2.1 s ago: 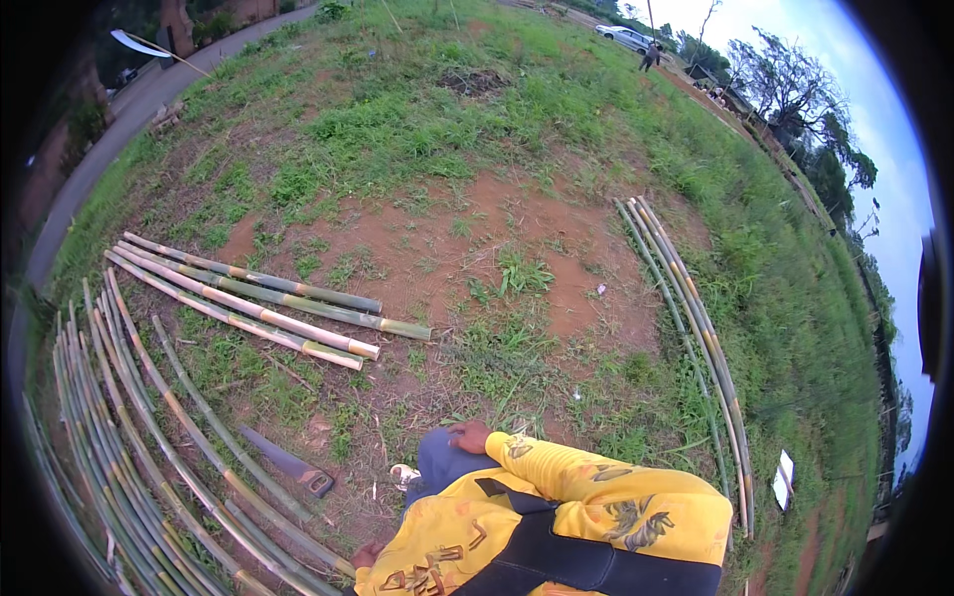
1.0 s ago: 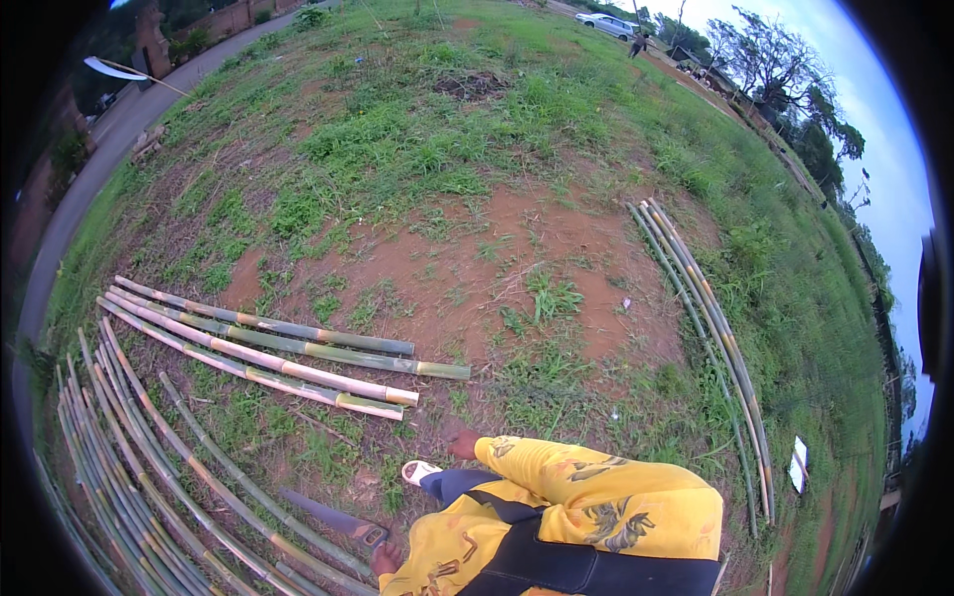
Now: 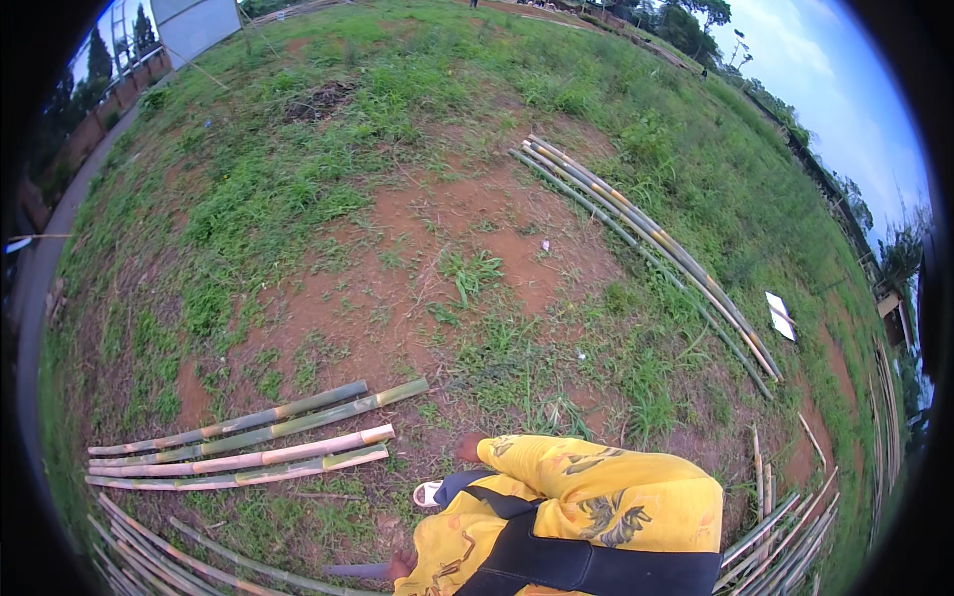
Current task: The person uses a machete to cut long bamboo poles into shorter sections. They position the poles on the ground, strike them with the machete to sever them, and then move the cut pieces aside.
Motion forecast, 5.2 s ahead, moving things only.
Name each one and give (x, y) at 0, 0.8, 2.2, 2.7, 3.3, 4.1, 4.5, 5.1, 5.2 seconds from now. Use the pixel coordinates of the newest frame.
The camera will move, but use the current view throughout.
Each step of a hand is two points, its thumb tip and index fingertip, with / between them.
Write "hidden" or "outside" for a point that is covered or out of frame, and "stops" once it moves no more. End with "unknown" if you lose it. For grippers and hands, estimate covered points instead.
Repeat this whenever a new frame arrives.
thin green bamboo pole: (261, 569) (261, 569) (298, 551) (309, 495) stops
thick green bamboo pole with yellow bands: (186, 560) (186, 560) (186, 560) (186, 560) (186, 560) outside (273, 579) (281, 486) (285, 478)
left hand: (389, 546)/(392, 541) (481, 586)/(482, 587) (513, 586)/outside (515, 580)/outside (517, 589)/outside (511, 595)/outside (491, 543)/(480, 561) (534, 511)/(528, 511) (555, 518)/(552, 521)
right hand: (459, 461)/(459, 456) (441, 465)/(438, 461) (401, 534)/(389, 518) (383, 465)/(359, 449) outside/(437, 589) outside (402, 578)/(396, 565) (390, 464)/(373, 445) (391, 457)/(374, 437)

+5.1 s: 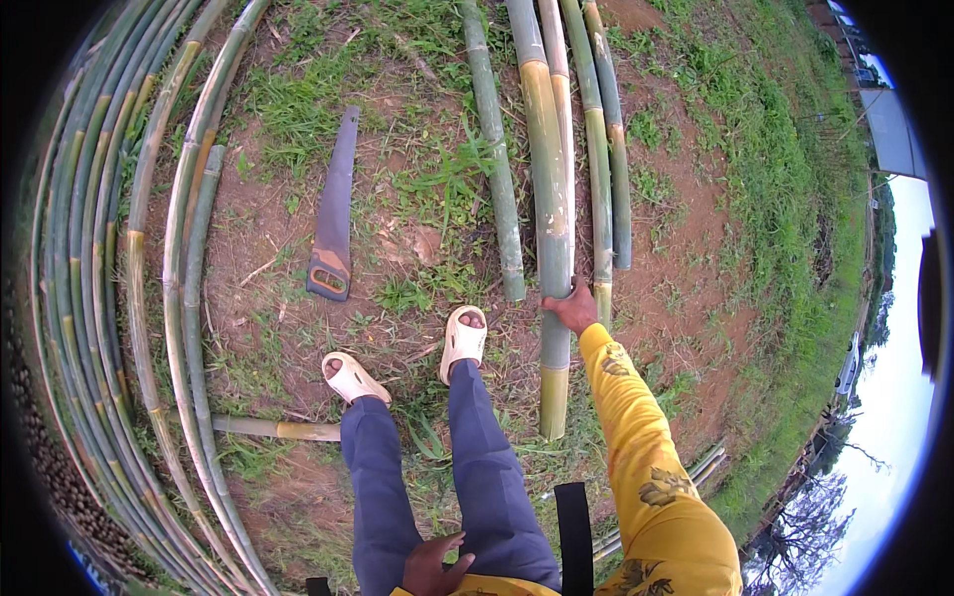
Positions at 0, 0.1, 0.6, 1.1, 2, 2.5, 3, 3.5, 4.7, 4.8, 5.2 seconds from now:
hand saw with grey and orange handle: (334, 212) (334, 212) (334, 212) (336, 219) (260, 116) (221, 103) (230, 128) (249, 129) (261, 142) (262, 143) (252, 143)
thick green bamboo pole with yellow bands: (540, 97) (542, 106) outside stops
long pale scraped bamboo pole: (200, 112) (200, 112) (200, 112) (200, 112) (200, 112) (200, 112) (200, 112) (200, 143) stops
left hand: (471, 557)/(460, 534) (439, 559)/(423, 540) (466, 571)/(463, 558) (347, 568)/(346, 560) (333, 532)/(333, 519) (251, 235)/(250, 223) (199, 209)/(192, 199) (202, 188)/(179, 190) stops
right hand: (544, 302)/(571, 279) (544, 297)/(572, 275) (513, 292)/(513, 287) (340, 303)/(344, 281) (288, 193)/(290, 176) (261, 110)/(268, 100) (263, 131)/(265, 119) (283, 141)/(285, 132) (299, 155)/(298, 148) (300, 156)/(299, 150) (294, 158)/(291, 151)

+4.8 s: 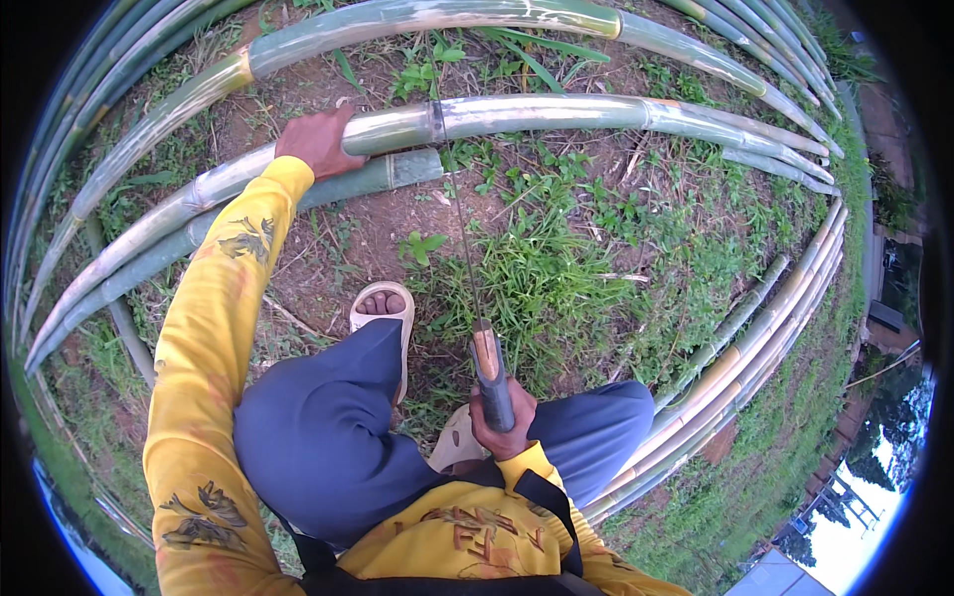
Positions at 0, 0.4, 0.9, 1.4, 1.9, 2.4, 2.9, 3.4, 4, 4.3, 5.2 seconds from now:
hand saw with grey and orange handle: (474, 283) (469, 270) (469, 268) (479, 282) (476, 241) (483, 272) (478, 282) (477, 277) (485, 327) (482, 296) (487, 326)
long pale scraped bamboo pole: (437, 122) (433, 116) (435, 119) (440, 118) (443, 116) (445, 152) (440, 150) (448, 152) (442, 155) stops
left hand: (358, 157)/(348, 115) (357, 152)/(348, 111) (358, 154)/(348, 114) (359, 153)/(347, 116) (361, 156)/(351, 120) (368, 195)/(358, 150) stops
right hand: (476, 388)/(484, 382) (471, 386)/(479, 378) (471, 382)/(478, 372) (476, 391)/(483, 381) (476, 362)/(480, 353) (492, 398)/(496, 384) (485, 405)/(490, 394) (481, 401)/(486, 390) (484, 423)/(490, 409) (488, 416)/(492, 393) (488, 430)/(495, 415)

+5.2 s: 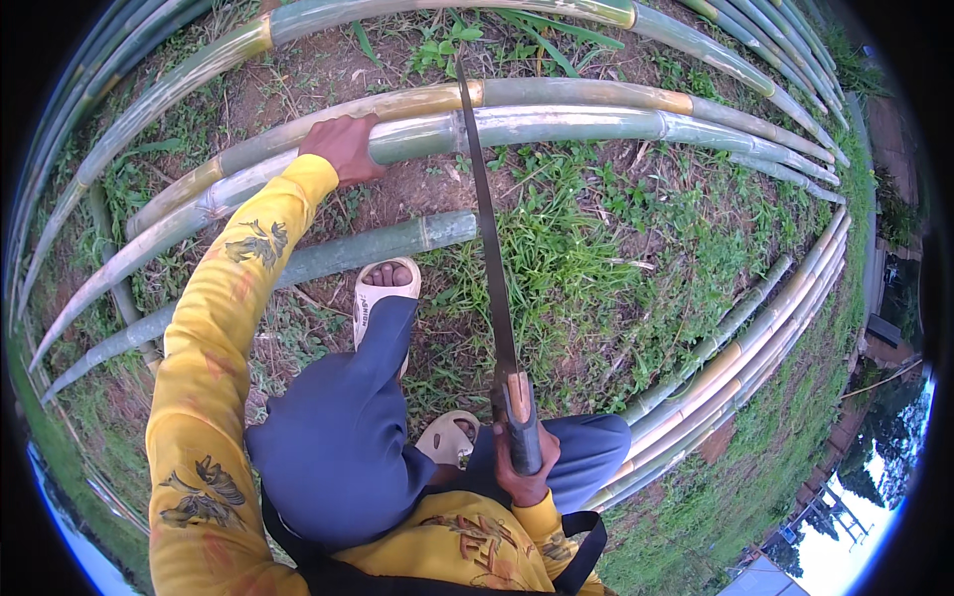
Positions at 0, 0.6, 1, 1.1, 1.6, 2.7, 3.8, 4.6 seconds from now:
hand saw with grey and orange handle: (498, 305) (489, 232) (494, 244) (500, 322) (509, 294) (512, 312) (513, 326) (506, 277)
long pale scraped bamboo pole: (458, 133) (463, 138) (465, 143) (458, 152) (466, 149) (460, 154) (463, 168) (469, 173)
left hand: (380, 168)/(374, 122) (381, 180)/(373, 135) (380, 181)/(374, 135) (377, 192)/(370, 147) (380, 190)/(378, 149) (385, 199)/(380, 157) (381, 212)/(379, 169) (412, 216)/(406, 178)
right hand: (494, 413)/(502, 397) (487, 369)/(493, 358) (492, 377)/(497, 369) (500, 423)/(506, 412) (512, 401)/(517, 394) (518, 416)/(523, 404) (519, 421)/(526, 412) (514, 407)/(524, 397)

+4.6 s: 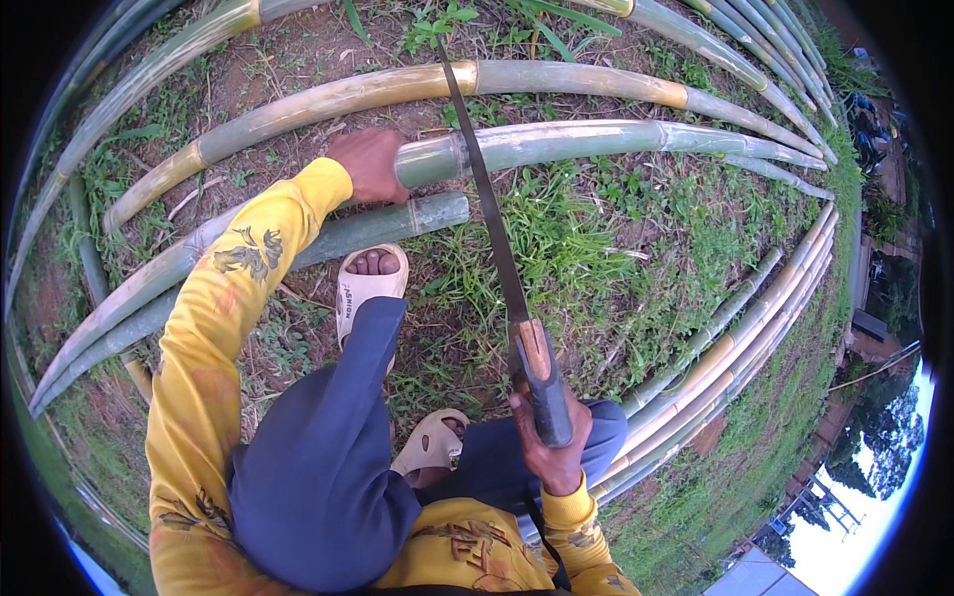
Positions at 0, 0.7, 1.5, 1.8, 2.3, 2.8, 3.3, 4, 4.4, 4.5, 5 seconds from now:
hand saw with grey and orange handle: (504, 261) (504, 265) (529, 348) (574, 295) (755, 467) (751, 197) (745, 234) (685, 152) (670, 126) (716, 288) (776, 486)
long pale scraped bamboo pole: (462, 153) (460, 154) (464, 182) (492, 189) (503, 146) (520, 142) (521, 155) (539, 162) (536, 162) (506, 159) (496, 184)
left hand: (401, 198)/(395, 158) (400, 195)/(395, 155) (395, 232)/(392, 198) (400, 247)/(383, 214) (370, 206)/(357, 174) (422, 202)/(383, 163) (397, 228)/(378, 180) (420, 233)/(395, 186) (425, 236)/(402, 188) (411, 237)/(386, 191) (388, 245)/(389, 183)
right hand: (514, 401)/(525, 390) (515, 401)/(526, 396) (562, 517)/(568, 505) (626, 588)/(636, 569) unknown

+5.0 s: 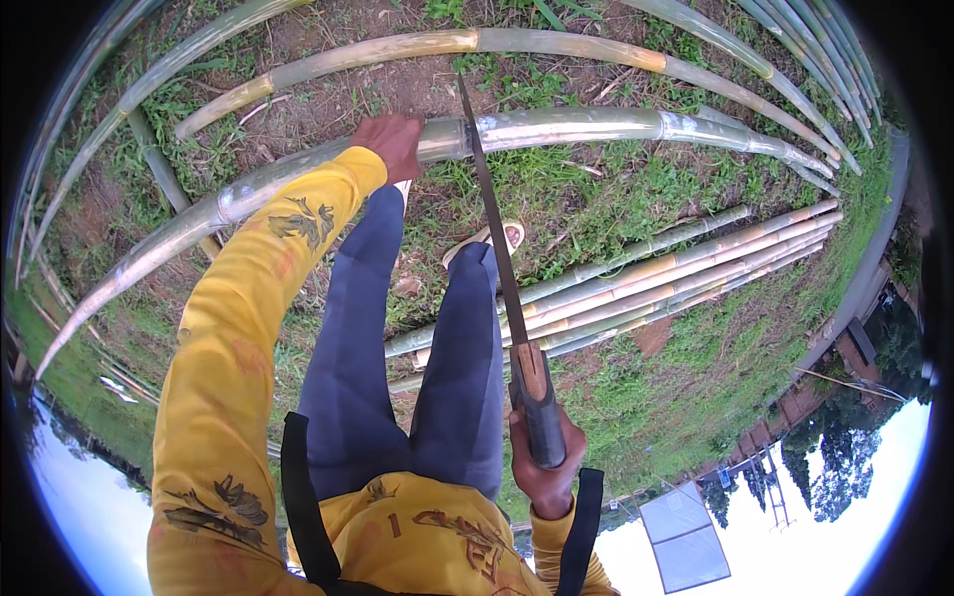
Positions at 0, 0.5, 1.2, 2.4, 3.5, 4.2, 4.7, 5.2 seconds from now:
hand saw with grey and orange handle: (508, 283) (505, 227) (511, 294) (466, 172) (485, 144) (507, 206) (509, 164) (514, 259)
long pale scraped bamboo pole: (465, 137) (473, 140) (473, 144) (455, 114) (472, 108) (478, 142) (488, 116) (471, 98)
left hand: (407, 166)/(410, 132) (415, 164)/(419, 130) (420, 180)/(412, 149) (413, 136)/(412, 112) (420, 143)/(426, 110) (414, 166)/(425, 128) (426, 145)/(431, 109) (416, 127)/(423, 91)
right hand: (513, 387)/(517, 372) (514, 319)/(519, 307) (516, 389)/(523, 379) (458, 226)/(462, 220) (487, 253)/(491, 241) (510, 304)/(519, 291) (512, 288)/(521, 285) (513, 341)/(520, 328)

